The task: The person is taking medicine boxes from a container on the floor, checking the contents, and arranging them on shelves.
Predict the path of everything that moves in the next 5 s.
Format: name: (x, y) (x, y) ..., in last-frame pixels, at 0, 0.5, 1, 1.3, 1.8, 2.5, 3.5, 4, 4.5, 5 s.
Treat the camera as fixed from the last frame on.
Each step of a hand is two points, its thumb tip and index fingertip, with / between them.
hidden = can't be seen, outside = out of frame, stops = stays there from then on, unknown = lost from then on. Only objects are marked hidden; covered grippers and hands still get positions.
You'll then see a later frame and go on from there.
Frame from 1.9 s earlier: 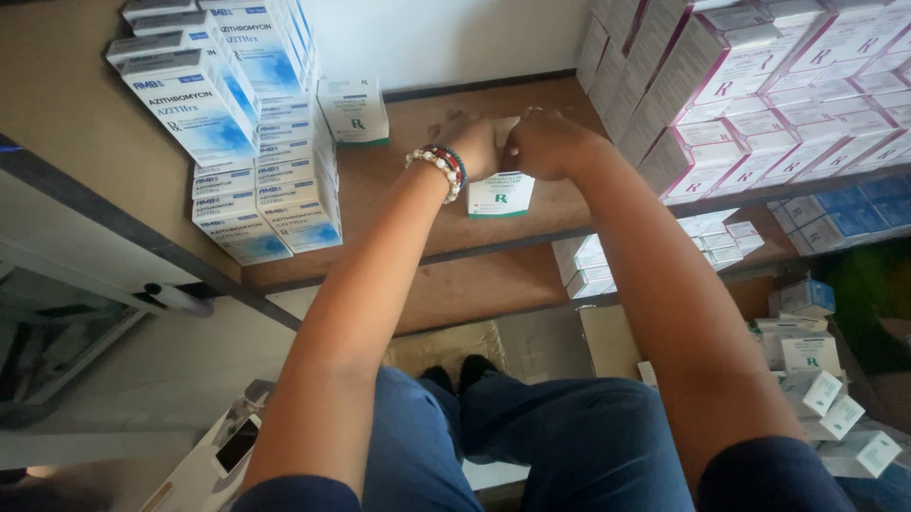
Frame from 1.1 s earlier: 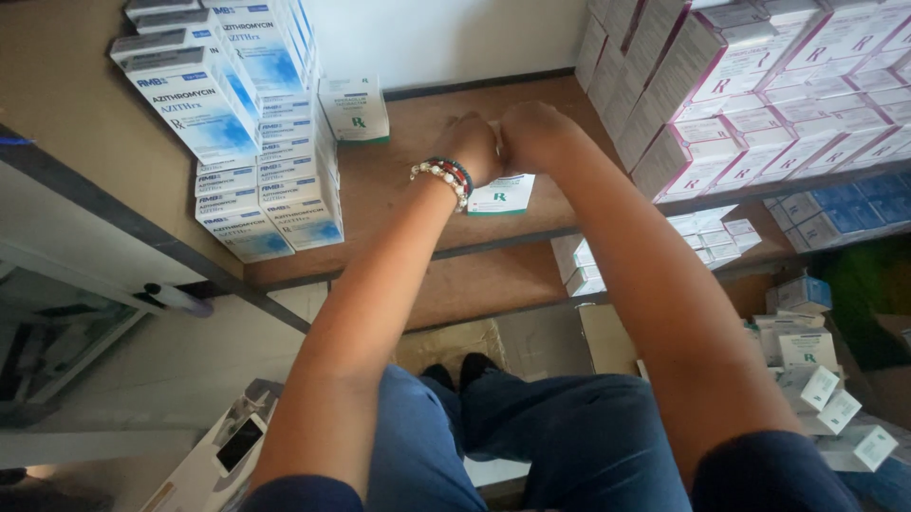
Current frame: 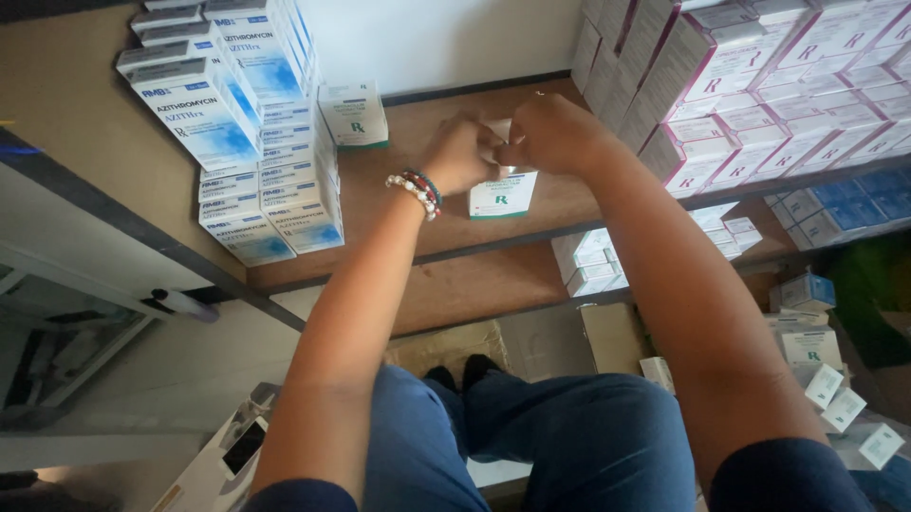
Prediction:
white and green medicine box: (503, 186) (499, 188) (499, 187) (498, 187) (500, 186) (498, 183) (506, 181) (512, 171) stops
left hand: (506, 175)/(497, 154) (499, 151)/(486, 136) (502, 166)/(487, 117) (503, 164)/(490, 144) (501, 161)/(490, 140) (501, 165)/(492, 150) (508, 151)/(509, 146) (525, 118)/(517, 110) (516, 114)/(513, 114) (518, 112)/(522, 108)
right hand: (500, 159)/(517, 147) (490, 139)/(515, 135) (503, 150)/(503, 132) (500, 149)/(502, 129) (501, 150)/(504, 131) (501, 157)/(503, 148) (526, 141)/(535, 134) (535, 135)/(555, 130) (533, 142)/(548, 133) (530, 131)/(532, 121)

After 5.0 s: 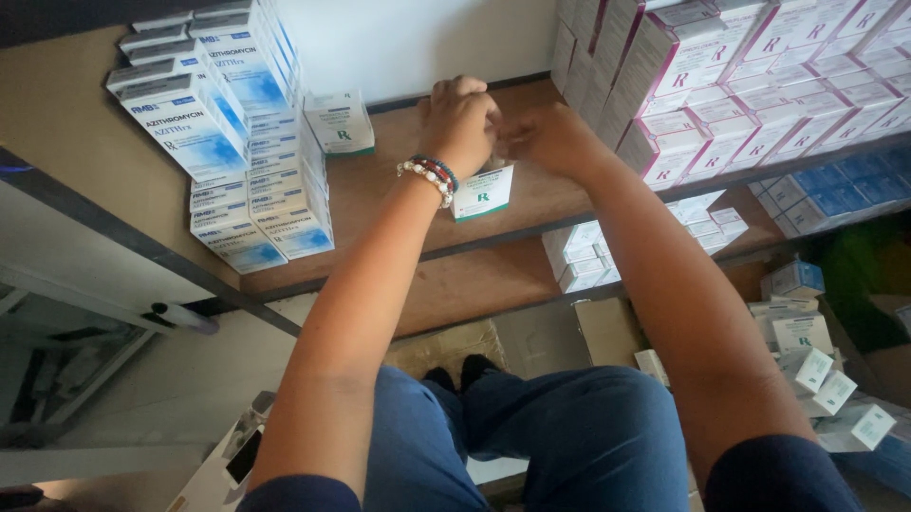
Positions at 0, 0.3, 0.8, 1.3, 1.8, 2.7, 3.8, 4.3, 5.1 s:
left hand: (489, 132)/(492, 127) (492, 139)/(494, 128) (490, 139)/(489, 138) (492, 156)/(495, 158) (494, 157)/(493, 149) (450, 155)/(428, 155) (457, 164)/(438, 126) (462, 171)/(453, 137) (458, 172)/(454, 166)
right hand: (501, 150)/(504, 139) (506, 151)/(500, 134) (504, 158)/(510, 142) (515, 150)/(507, 148) (512, 154)/(511, 148) (522, 151)/(539, 123) (508, 157)/(516, 115) (501, 161)/(503, 138) (514, 171)/(511, 161)

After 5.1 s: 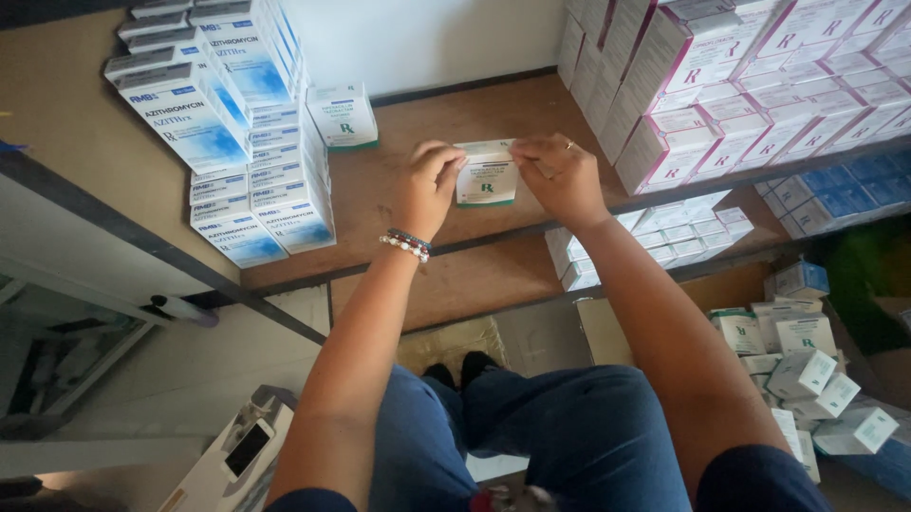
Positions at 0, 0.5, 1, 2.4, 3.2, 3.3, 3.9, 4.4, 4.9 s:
left hand: (463, 160)/(459, 154) (462, 163)/(460, 158) (460, 188)/(446, 176) (478, 194)/(452, 175) (461, 185)/(447, 168) (467, 189)/(457, 172) (469, 190)/(459, 180) (474, 194)/(438, 149) (446, 178)/(444, 179)
right hand: (520, 160)/(517, 149) (514, 165)/(513, 155) (512, 179)/(516, 165) (495, 190)/(529, 145) (502, 188)/(517, 164) (499, 191)/(517, 164) (498, 195)/(503, 180) (490, 209)/(508, 178) (503, 195)/(511, 186)

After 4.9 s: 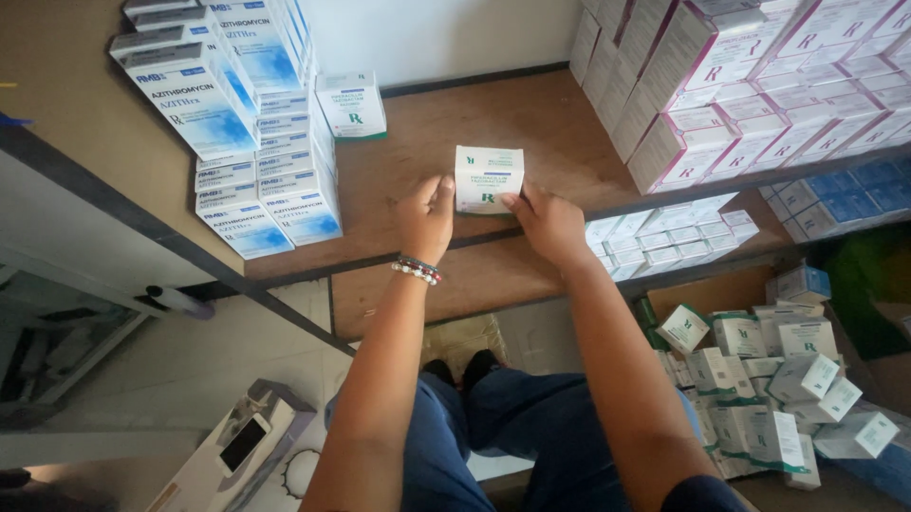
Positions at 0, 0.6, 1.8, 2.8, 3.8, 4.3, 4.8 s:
white and green medicine box: (488, 179) (487, 177) (490, 178) (489, 168) (484, 174) (436, 168) (392, 141)
left hand: (450, 180)/(448, 180) (460, 204)/(462, 151) (451, 200)/(464, 155) (462, 203)/(494, 176) (455, 206)/(446, 172) (425, 199)/(410, 168) (385, 175)/(360, 142)
right hand: (507, 198)/(516, 189) (496, 202)/(526, 138) (501, 187)/(519, 145) (476, 201)/(519, 150) (507, 194)/(521, 152) (469, 191)/(469, 168) (426, 177)/(425, 146)

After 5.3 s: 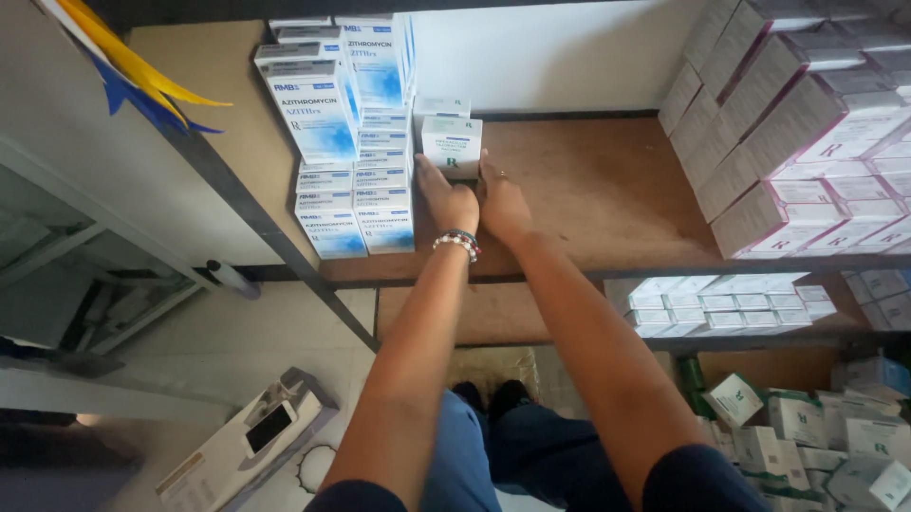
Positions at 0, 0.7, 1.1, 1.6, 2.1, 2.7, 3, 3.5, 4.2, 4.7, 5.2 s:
left hand: (452, 190)/(416, 155) (452, 184)/(427, 159) (451, 188)/(426, 162) (461, 189)/(434, 166) (474, 208)/(448, 174) (476, 207)/(451, 180) (489, 209)/(481, 212) (494, 249)/(477, 264) (494, 251)/(479, 262) (495, 253)/(480, 261) (493, 246)/(478, 256)
right hand: (482, 187)/(486, 149) (470, 189)/(474, 145) (479, 192)/(482, 142) (480, 199)/(485, 157) (486, 203)/(478, 169) (487, 203)/(484, 180) (494, 204)/(487, 194) (506, 244)/(496, 231) (503, 254)/(494, 240) stops

